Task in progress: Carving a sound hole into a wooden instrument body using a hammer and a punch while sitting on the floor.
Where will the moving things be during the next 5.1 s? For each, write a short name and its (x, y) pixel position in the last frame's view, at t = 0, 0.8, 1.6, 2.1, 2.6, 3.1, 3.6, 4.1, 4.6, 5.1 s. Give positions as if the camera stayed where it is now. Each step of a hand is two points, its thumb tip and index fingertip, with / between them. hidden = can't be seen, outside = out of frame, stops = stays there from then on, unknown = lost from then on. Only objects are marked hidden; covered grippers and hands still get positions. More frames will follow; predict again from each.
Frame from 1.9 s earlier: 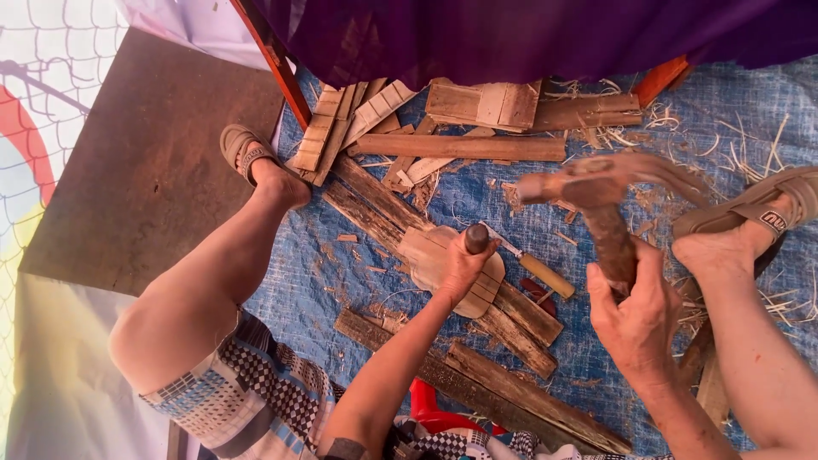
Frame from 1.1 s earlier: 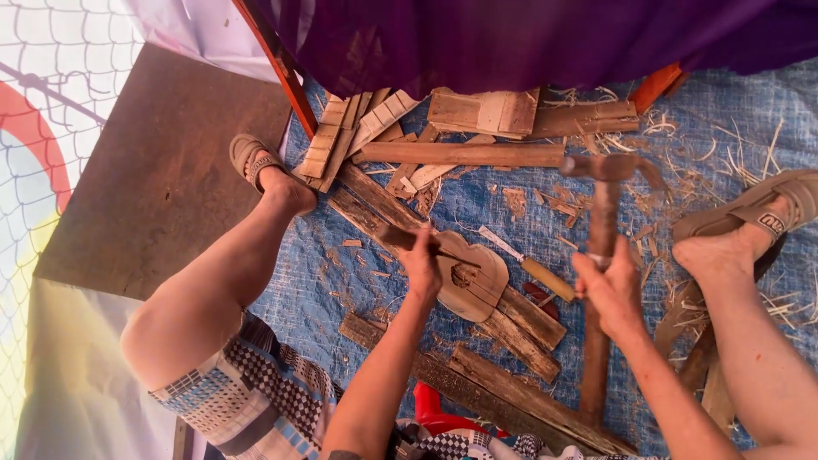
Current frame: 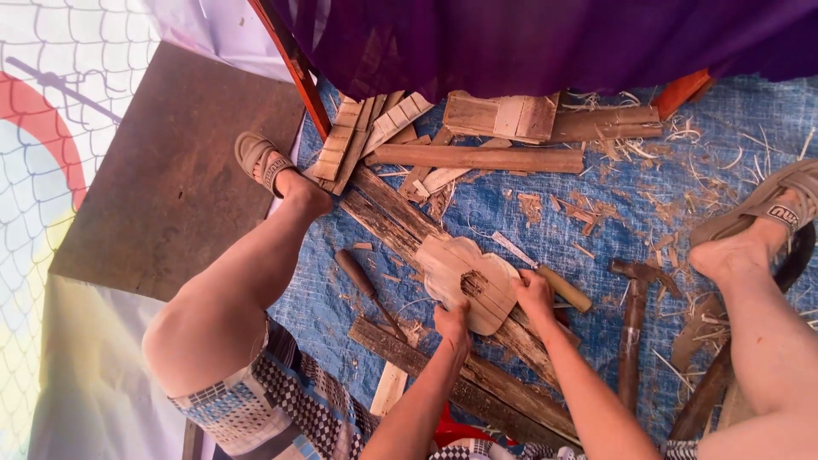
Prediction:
guitar-shaped wooden instrument body: (469, 282) (510, 252) (531, 283) (532, 245) (490, 259) (482, 293) (474, 323) (526, 288) (581, 372) (585, 375)
left hand: (468, 299)/(452, 302) (519, 270)/(498, 254) (533, 304)/(523, 280) (535, 286)/(524, 267) (501, 294)/(491, 276) unknown
right hand: (510, 279)/(514, 273) (571, 247)/(571, 242) (575, 292)/(567, 286) (569, 285)/(565, 278) (529, 292)/(526, 294) unknown

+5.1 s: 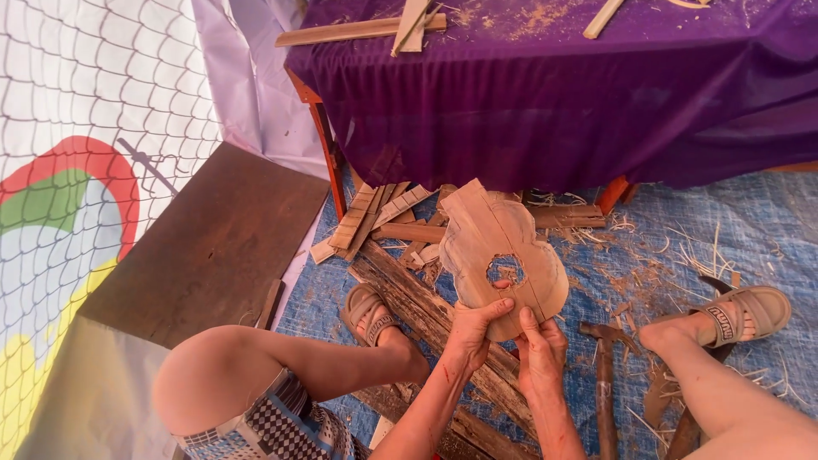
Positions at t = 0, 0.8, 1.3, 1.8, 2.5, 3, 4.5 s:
guitar-shaped wooden instrument body: (502, 264) (501, 266) (492, 272) (457, 327) (466, 327) (469, 325) (468, 321)
left hand: (509, 304)/(504, 286) (513, 308)/(504, 292) (493, 315)/(486, 298) (451, 348)/(444, 333) (445, 351)/(429, 343) (443, 349)/(432, 344) (456, 347)/(426, 335)
right hand: (526, 315)/(523, 307) (517, 285)/(542, 278) (500, 289)/(508, 294) (479, 350)/(483, 349) (481, 353)/(492, 355) stops

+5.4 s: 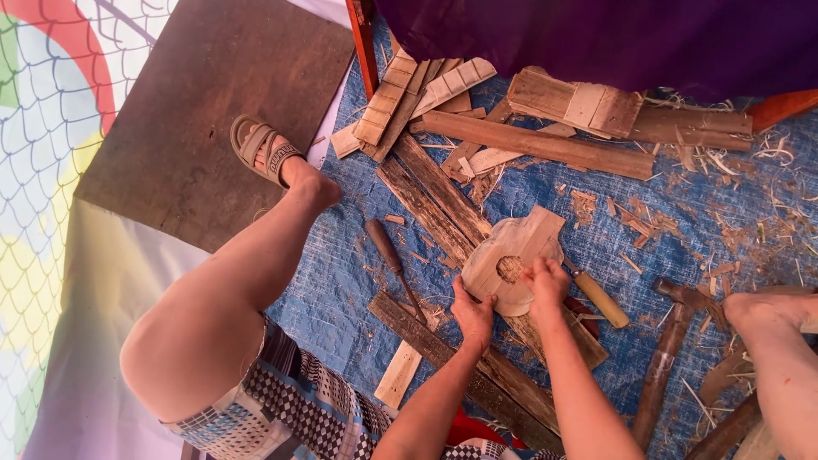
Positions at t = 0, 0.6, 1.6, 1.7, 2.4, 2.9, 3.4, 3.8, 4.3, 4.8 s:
metal punch with dark wooden handle: (396, 268) (396, 268) (396, 268) (396, 268) (396, 268) (396, 268) (390, 269) (401, 240) (482, 252) (490, 254)
left hand: (495, 294)/(460, 274) (491, 291)/(457, 267) (477, 279)/(451, 240) (477, 279)/(453, 238) (468, 285)/(449, 245) (457, 276)/(448, 248) (405, 257)/(372, 237) (417, 221)/(411, 224) (514, 233)/(498, 228) (521, 240)/(506, 240)
right hand: (539, 262)/(541, 265) (530, 291)/(524, 258) (540, 279)/(555, 274) (539, 280)/(555, 274) (528, 295)/(541, 299) (528, 294)/(539, 300) (526, 294)/(537, 300) (525, 295)/(535, 301) (526, 295)/(530, 300) (523, 296)/(526, 296)

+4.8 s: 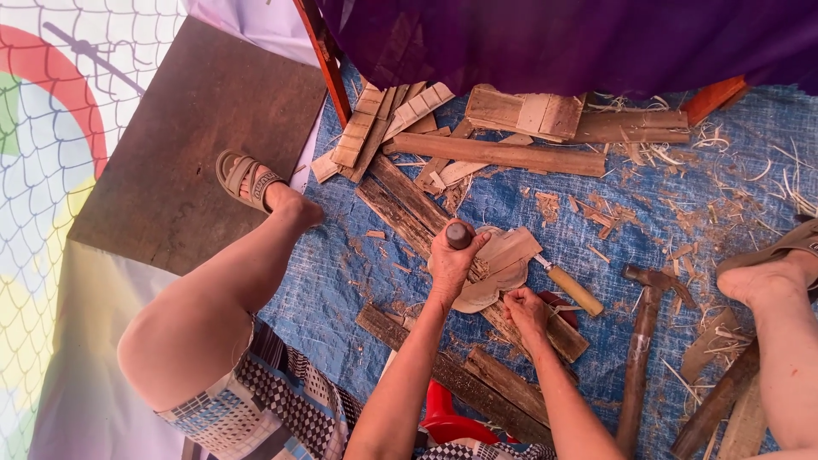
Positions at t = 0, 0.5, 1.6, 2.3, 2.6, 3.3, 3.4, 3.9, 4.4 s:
claw hammer with wooden handle: (639, 348) (639, 348) (634, 323) (608, 287) (592, 284) (588, 262) (587, 262) (586, 263) (600, 279)
metal punch with dark wooden handle: (459, 244) (464, 248) (471, 245) (478, 247) (459, 239) (461, 243) (462, 243) (464, 244) (486, 241)
left hand: (491, 236)/(477, 237) (495, 234)/(483, 242) (497, 236)/(486, 243) (503, 239)/(495, 240) (489, 224)/(480, 231) (492, 229)/(482, 237) (493, 229)/(482, 237) (493, 228)/(484, 236) (512, 228)/(502, 234)
right hand: (505, 297)/(508, 297) (522, 286)/(523, 285) (623, 292)/(640, 286) (523, 244)/(532, 227) (545, 241)/(543, 229) (564, 238)/(563, 226) (563, 239)/(563, 226) (562, 242)/(562, 231) (543, 238)/(547, 221)

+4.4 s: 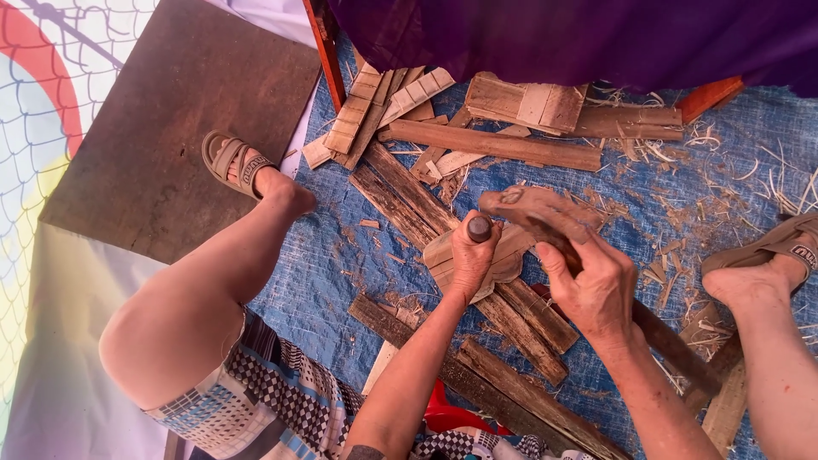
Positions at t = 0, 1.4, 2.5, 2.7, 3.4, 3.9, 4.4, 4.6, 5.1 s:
claw hammer with wooden handle: (594, 279) (584, 240) (588, 294) (585, 289) (594, 288) (568, 254) (580, 307) (553, 323) (523, 314)
metal punch with dark wooden handle: (478, 235) (436, 233) (483, 240) (486, 236) (487, 237) (431, 228) (423, 252) (408, 268) (419, 298)
left hand: (504, 222)/(494, 228) (459, 218)/(452, 230) (510, 232)/(497, 232) (511, 234)/(499, 234) (511, 235)/(497, 233) (455, 208)/(446, 217) (434, 250)/(430, 239) (421, 261)/(411, 247) (442, 283)/(434, 269)
right hand: (537, 235)/(542, 218) (564, 222)/(560, 212) (525, 246)/(537, 234) (525, 243)/(537, 228) (533, 238)/(538, 224) (553, 226)/(552, 223) (563, 247)/(562, 254) (545, 262)/(547, 269) (518, 248)/(518, 257)

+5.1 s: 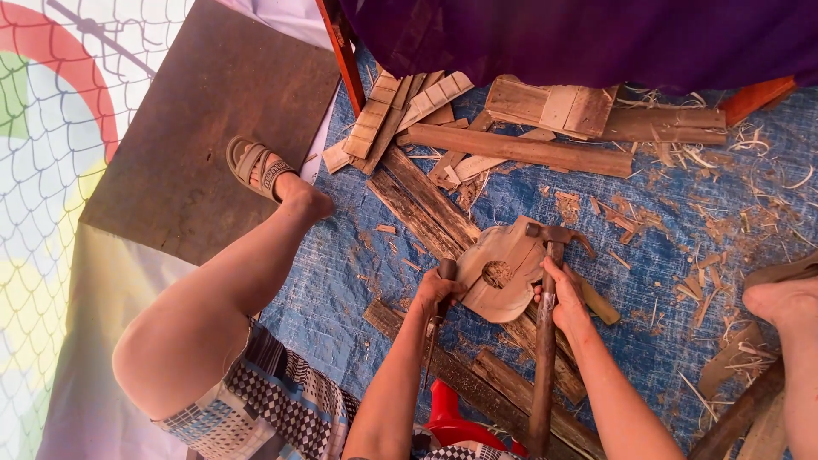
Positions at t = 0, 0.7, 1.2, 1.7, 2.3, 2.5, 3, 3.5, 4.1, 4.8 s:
claw hammer with wooden handle: (547, 326) (546, 313) (561, 302) (578, 330) (586, 348) (578, 350) (569, 350) stops
metal punch with dark wooden handle: (440, 304) (450, 314) (456, 308) (459, 306) (458, 322) (459, 323) (460, 317) (453, 306) (414, 287) (414, 287)
guitar-shaped wooden instrument body: (502, 270) (501, 272) (501, 272) (503, 271) (504, 270) (506, 270) (507, 270) (505, 264) (512, 251) (526, 241)
left hand: (462, 290)/(455, 275) (478, 307)/(466, 296) (482, 313)/(468, 300) (482, 312)/(470, 300) (479, 305)/(470, 297) (480, 305)/(470, 297) (478, 303)/(468, 295) (474, 299)/(465, 292) (490, 245)/(475, 238) (494, 242)/(493, 208)
right hand: (543, 256)/(543, 265) (542, 249)/(545, 258) (537, 260)/(548, 267) (525, 293)/(538, 292) (589, 288)/(586, 305) (580, 291)/(596, 303) (528, 269)/(549, 260) (514, 272)/(547, 250) (522, 257)/(544, 214) (575, 229)/(597, 180)

